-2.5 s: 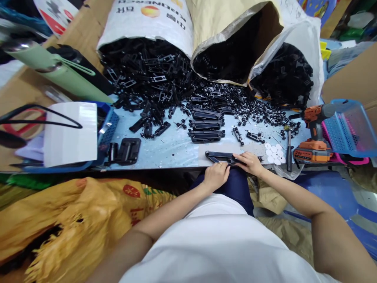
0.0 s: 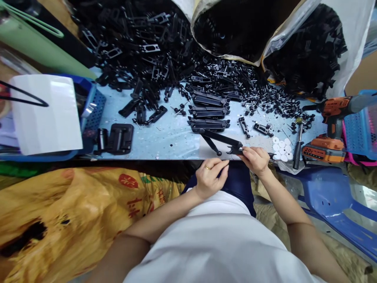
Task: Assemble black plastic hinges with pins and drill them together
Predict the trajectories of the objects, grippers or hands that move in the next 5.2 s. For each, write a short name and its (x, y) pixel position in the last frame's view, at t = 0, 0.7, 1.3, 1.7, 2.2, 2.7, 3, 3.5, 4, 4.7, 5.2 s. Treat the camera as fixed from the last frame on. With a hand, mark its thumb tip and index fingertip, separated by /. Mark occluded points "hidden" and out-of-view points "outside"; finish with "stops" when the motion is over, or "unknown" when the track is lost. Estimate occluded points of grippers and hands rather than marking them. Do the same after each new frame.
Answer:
black plastic hinge assembly: (225, 144) (222, 153) (229, 160) (227, 149) (221, 149) (219, 151) (219, 153) (232, 149) (231, 144) (226, 142) (221, 150)
left hand: (226, 165)/(227, 161) (221, 158)/(218, 162) (223, 167)/(235, 160) (233, 185)/(242, 179) (240, 158)/(239, 145) (237, 162)/(235, 157) (238, 165)/(234, 165) (244, 167)/(244, 164) (239, 165)/(241, 158) (238, 165)/(237, 147) (234, 166)/(240, 152)
right hand: (237, 159)/(239, 154) (236, 161)/(236, 162) (241, 167)/(245, 159) (249, 160)/(254, 152) (240, 160)/(244, 151) (239, 163)/(243, 152) (241, 166)/(241, 156) (243, 166)/(240, 159) (244, 157)/(243, 155) (240, 156)/(242, 152) (240, 161)/(242, 158)

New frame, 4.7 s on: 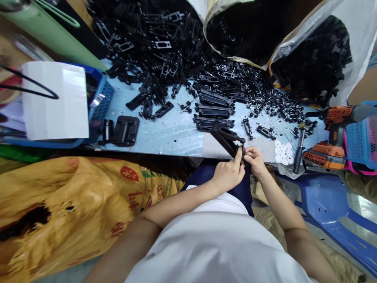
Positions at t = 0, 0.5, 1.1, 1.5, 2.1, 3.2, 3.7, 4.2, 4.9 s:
black plastic hinge assembly: (230, 141) (225, 149) (229, 148) (231, 151) (233, 148) (229, 152) (211, 137) stops
left hand: (240, 165)/(240, 148) (237, 166)/(243, 152) (217, 170)/(220, 170) (219, 157)/(223, 156) (228, 152)/(230, 143) (232, 165)/(232, 149) (206, 147)/(194, 129) (205, 148)/(192, 129) (170, 107)/(170, 102)
right hand: (243, 157)/(244, 153) (243, 161)/(245, 158) (244, 157)/(243, 154) (246, 157)/(245, 153) (243, 156)/(246, 152) (237, 120)/(236, 114) (244, 53)/(249, 53) unknown

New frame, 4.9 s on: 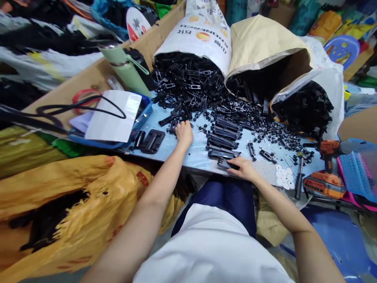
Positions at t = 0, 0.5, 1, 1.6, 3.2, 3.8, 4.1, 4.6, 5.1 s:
black plastic hinge channel: (227, 164) (236, 173) (244, 168) (240, 168) (235, 172) (221, 168) (222, 168) (220, 170) (227, 169)
black slotted hinge link: hidden (185, 125) (190, 133) (235, 158) hidden (237, 173) (236, 175) (234, 175) (241, 175)
left hand: (189, 128)/(189, 124) (188, 128)/(184, 121) (195, 125)/(196, 131) (232, 162)/(236, 155) (229, 172)/(238, 171) (233, 172)/(236, 168) (238, 175)/(240, 169) (240, 181)/(237, 172) (249, 175)/(247, 165)
right hand: (228, 169)/(226, 162) (237, 175)/(233, 167) (242, 171)/(240, 161) (242, 160)/(236, 152) unknown

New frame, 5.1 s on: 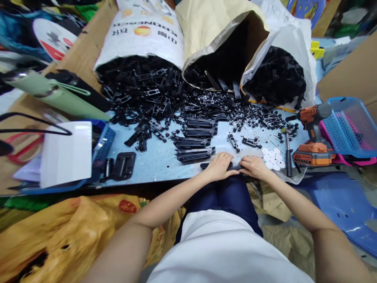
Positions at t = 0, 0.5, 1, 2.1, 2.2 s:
black plastic hinge channel: (213, 166) (222, 163) stops
black slotted hinge link: (230, 167) (214, 172) (214, 172) hidden hidden
left hand: (236, 165)/(233, 156) (228, 133)/(232, 132) (201, 160)/(206, 162) (232, 174)/(231, 163) (235, 176)/(234, 163)
right hand: (236, 171)/(239, 166) (281, 135)/(279, 134) (273, 143)/(274, 136) (236, 159)/(233, 161) (235, 160)/(234, 163)

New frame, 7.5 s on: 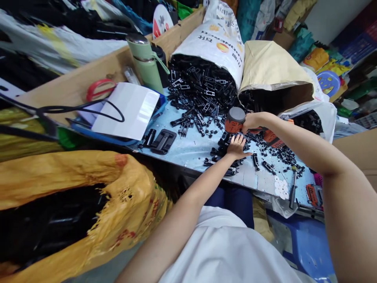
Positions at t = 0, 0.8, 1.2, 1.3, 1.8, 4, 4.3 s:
orange cordless drill: (252, 126) (247, 136) (241, 144) (238, 145) (230, 155) (278, 170) (281, 145)
left hand: (253, 151)/(245, 139) (247, 173)/(240, 155) (247, 173)/(240, 155) (247, 173)/(239, 155) (246, 173)/(238, 157) (237, 151)/(234, 141) (240, 149)/(238, 139)
right hand: (243, 135)/(247, 135) (239, 147)/(241, 143) (234, 156)/(237, 154) (234, 157)/(237, 155) (229, 167)/(229, 163) (269, 170)/(272, 166) (269, 149)/(271, 144)

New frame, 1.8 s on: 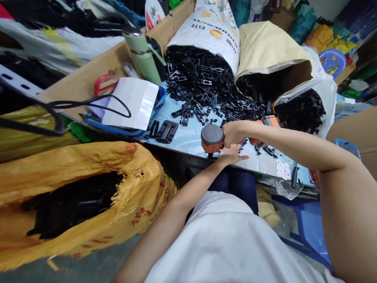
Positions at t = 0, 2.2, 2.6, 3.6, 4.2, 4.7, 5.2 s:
orange cordless drill: (231, 137) (280, 152) (282, 127) (275, 123) (271, 132) (267, 141) (264, 150)
left hand: (248, 157)/(240, 142) (238, 137)/(235, 128) (241, 135)/(239, 126) (241, 134)/(241, 124) (242, 153)/(238, 140) (234, 163)/(235, 146) (232, 163)/(234, 149)
right hand: (230, 147)/(231, 145) (271, 152)/(273, 148) (270, 131)/(271, 127) (263, 131)/(266, 129) (264, 141)/(265, 140) (261, 150)/(261, 147) (258, 159)/(258, 156)

